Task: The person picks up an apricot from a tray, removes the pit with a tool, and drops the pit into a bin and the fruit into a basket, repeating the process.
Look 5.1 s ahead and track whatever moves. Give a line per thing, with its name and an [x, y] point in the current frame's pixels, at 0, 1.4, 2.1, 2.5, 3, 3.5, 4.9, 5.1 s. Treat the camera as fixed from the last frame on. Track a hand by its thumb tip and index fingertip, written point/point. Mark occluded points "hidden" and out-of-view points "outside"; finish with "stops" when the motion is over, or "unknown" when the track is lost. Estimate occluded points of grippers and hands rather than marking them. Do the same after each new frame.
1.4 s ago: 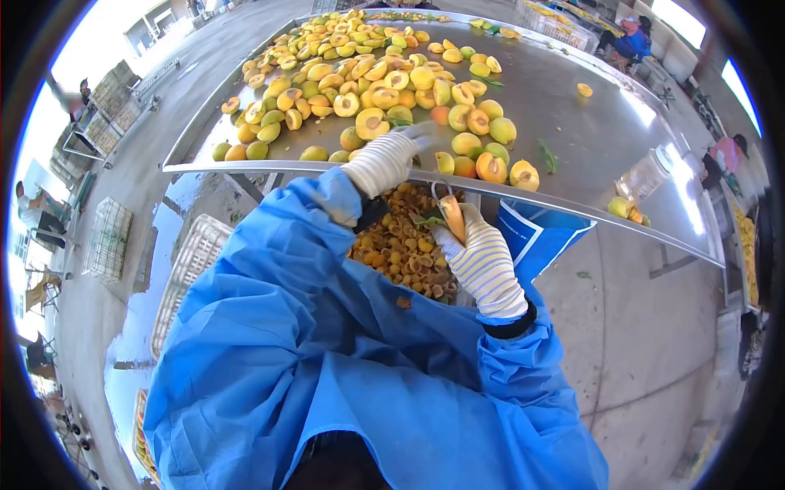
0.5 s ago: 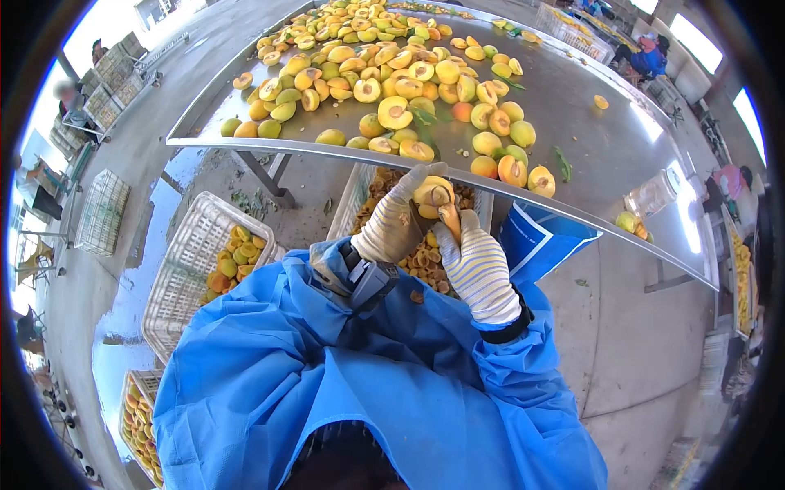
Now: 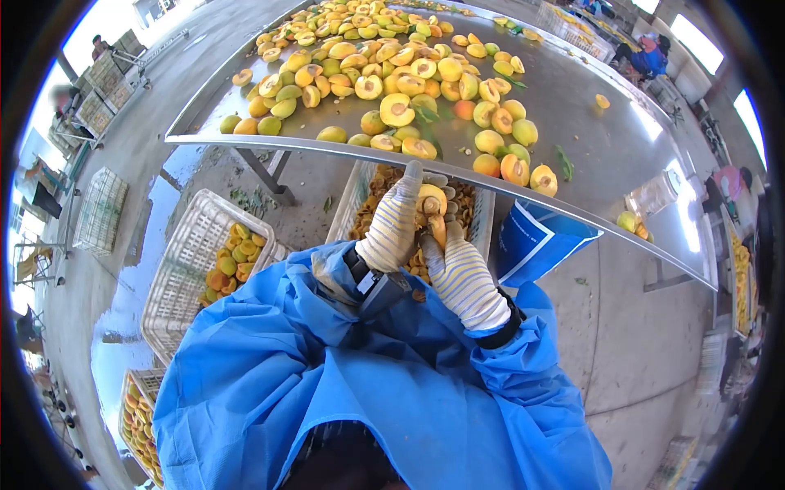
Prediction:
wooden-handled pitting tool: [437, 225] [430, 235] [443, 231] [456, 233] [443, 239] [443, 223] [440, 228] [434, 228]
yellow apricot half: [430, 200] [391, 186] hidden hidden hidden hidden hidden hidden
orange apricot half: [487, 165] [487, 165] [487, 165] [479, 148] [467, 124] [401, 189] [417, 209] [419, 210]
left hand: [411, 166]/[440, 179] [375, 147]/[398, 157] [354, 168]/[358, 150] [500, 174]/[500, 157] [472, 117]/[473, 111] [382, 161]/[401, 161] [411, 186]/[426, 180] [415, 191]/[431, 189]
right hand: [424, 239]/[439, 228] [438, 239]/[426, 266] [447, 257]/[447, 214] [456, 255]/[460, 223] [443, 259]/[449, 217] [442, 234]/[454, 203] [433, 240]/[448, 232] [429, 241]/[446, 232]

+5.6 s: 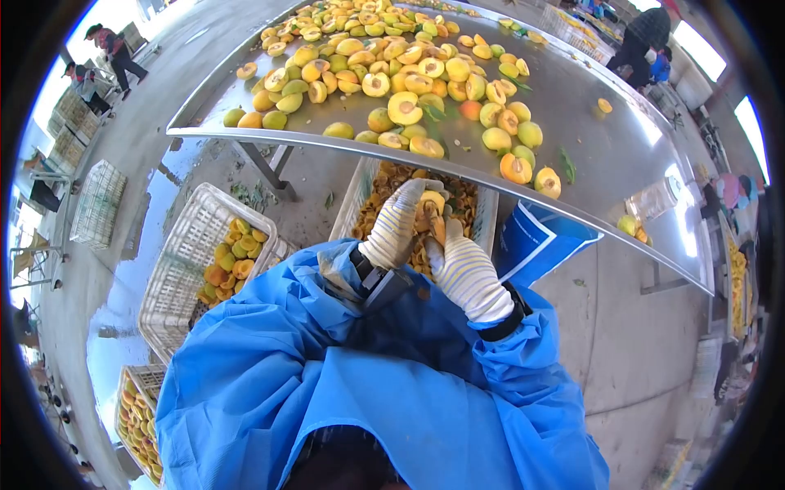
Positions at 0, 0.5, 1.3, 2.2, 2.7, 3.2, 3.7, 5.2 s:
wooden-handled pitting tool: [437, 225] [462, 214] [439, 228] [439, 221] [435, 227] [432, 238] [437, 229] [431, 244]
left hand: [421, 185]/[442, 191] [416, 173]/[443, 176] [419, 175]/[439, 199] [419, 176]/[446, 188] [413, 171]/[443, 194] [424, 180]/[441, 205] [420, 176]/[444, 194] [427, 179]/[444, 202]
right hand: [431, 242]/[445, 235] [451, 228]/[461, 226] [435, 241]/[451, 235] [431, 241]/[435, 235] [428, 240]/[434, 238] [422, 251]/[422, 244] [435, 235]/[432, 254] [435, 229]/[427, 254]

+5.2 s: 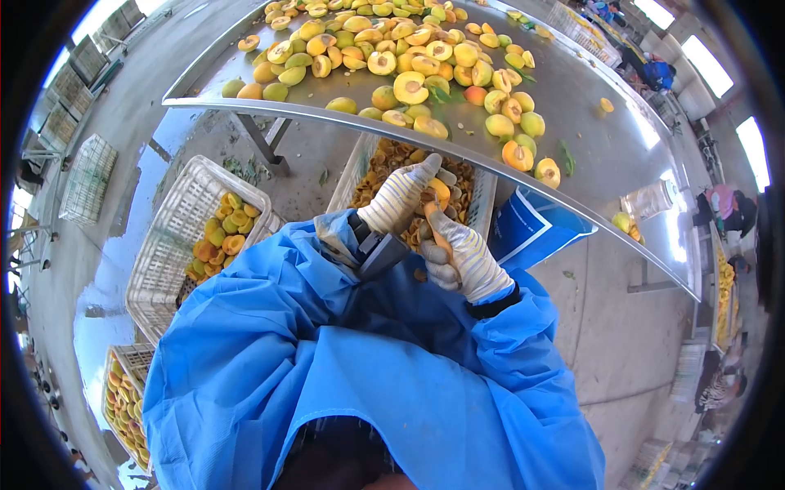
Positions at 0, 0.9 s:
wooden-handled pitting tool: [435, 222] [449, 207]
orange apricot half: [437, 194] [338, 158]
left hand: [434, 158]/[448, 182] [334, 130]/[344, 134]
right hand: [440, 207]/[430, 232] [445, 220]/[447, 215]

